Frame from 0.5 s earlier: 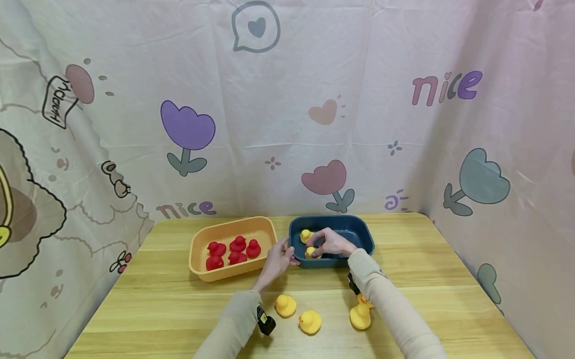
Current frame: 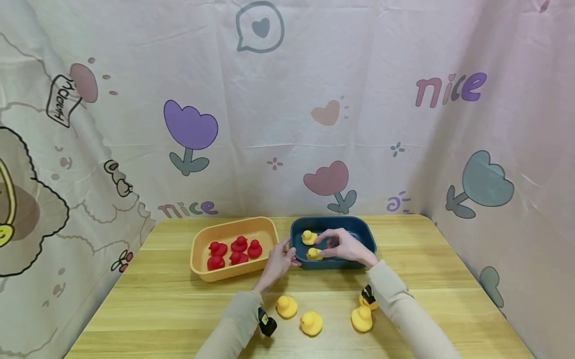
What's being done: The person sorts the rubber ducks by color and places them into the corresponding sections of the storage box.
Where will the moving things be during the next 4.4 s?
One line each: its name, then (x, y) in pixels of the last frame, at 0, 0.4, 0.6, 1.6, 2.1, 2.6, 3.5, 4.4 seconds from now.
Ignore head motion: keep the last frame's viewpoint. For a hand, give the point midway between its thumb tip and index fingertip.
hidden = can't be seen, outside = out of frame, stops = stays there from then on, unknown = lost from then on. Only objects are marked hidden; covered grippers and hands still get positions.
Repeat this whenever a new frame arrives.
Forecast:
yellow rubber duck: (367, 300) (367, 300) (367, 300) (368, 299) (369, 299) (369, 299) (368, 295) (362, 278)
right hand: (313, 251) (339, 271) (350, 281) (369, 297) (368, 299) (368, 300) (366, 296) (359, 278)

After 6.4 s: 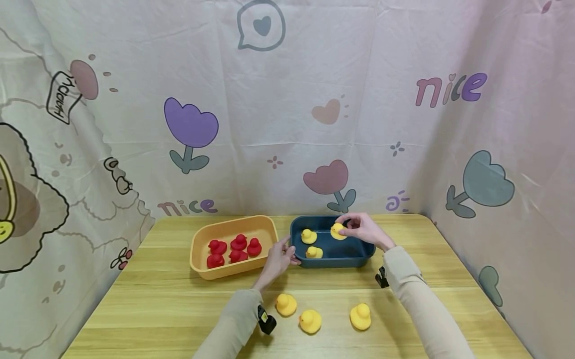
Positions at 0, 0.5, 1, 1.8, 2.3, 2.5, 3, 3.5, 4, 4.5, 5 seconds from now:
yellow rubber duck: (339, 231) (334, 230) (331, 234) stops
right hand: (334, 230) (328, 229) (326, 233) (324, 235) (323, 236) (322, 236) (323, 233) (326, 239) (337, 252) (346, 270) (353, 287)

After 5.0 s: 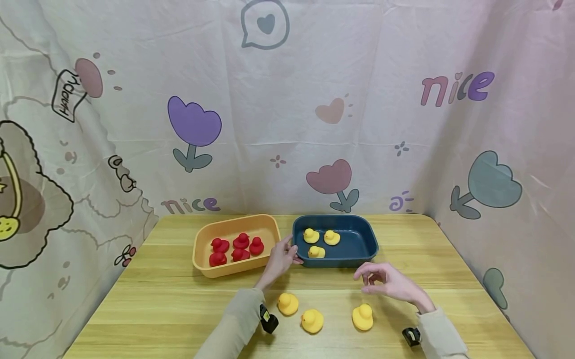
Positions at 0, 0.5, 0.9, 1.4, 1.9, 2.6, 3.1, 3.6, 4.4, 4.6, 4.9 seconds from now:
yellow rubber duck: (362, 317) (362, 317) (362, 317) (361, 316) (362, 316) (359, 312) (355, 303) (351, 289) (345, 268) (343, 263) (342, 255)
right hand: (356, 288) (361, 302) (362, 310) (363, 315) (362, 315) (361, 311) (357, 301) (352, 287) (346, 268) (344, 262) (342, 255)

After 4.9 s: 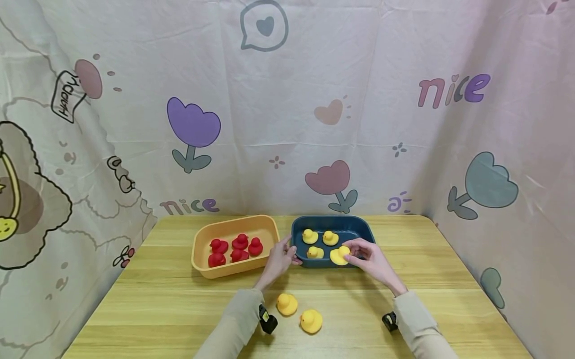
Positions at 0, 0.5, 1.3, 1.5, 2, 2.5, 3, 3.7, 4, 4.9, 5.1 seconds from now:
yellow rubber duck: (341, 255) (339, 247) (335, 244) (334, 243) (334, 246) (334, 249) stops
right hand: (341, 255) (339, 246) (335, 242) (334, 243) (333, 246) (332, 249) (333, 251) (332, 247) (329, 260) (310, 303) (308, 308)

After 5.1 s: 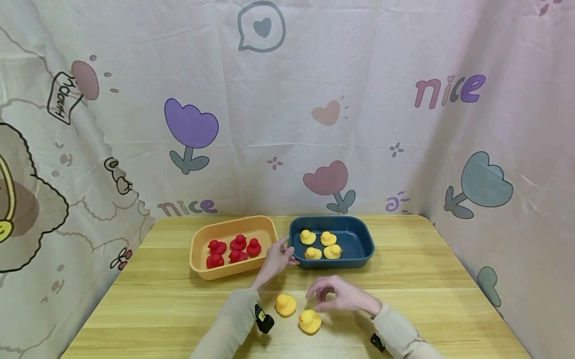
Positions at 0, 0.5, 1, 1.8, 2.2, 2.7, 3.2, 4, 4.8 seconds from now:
yellow rubber duck: (310, 321) (308, 322) (309, 322) (310, 319) (310, 314) (313, 306) (317, 292) (330, 259) (343, 235)
right hand: (307, 308) (300, 320) (300, 324) (301, 321) (303, 316) (306, 307) (313, 291) (327, 259) (340, 234)

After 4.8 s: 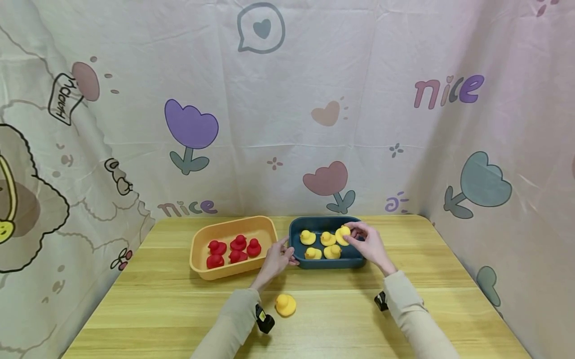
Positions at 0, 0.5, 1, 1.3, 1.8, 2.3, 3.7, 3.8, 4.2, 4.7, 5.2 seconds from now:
right hand: (340, 234) (344, 231) (344, 232) (343, 233) (342, 234) (342, 234) (303, 281) (298, 286) (286, 295) (278, 300) (281, 306)

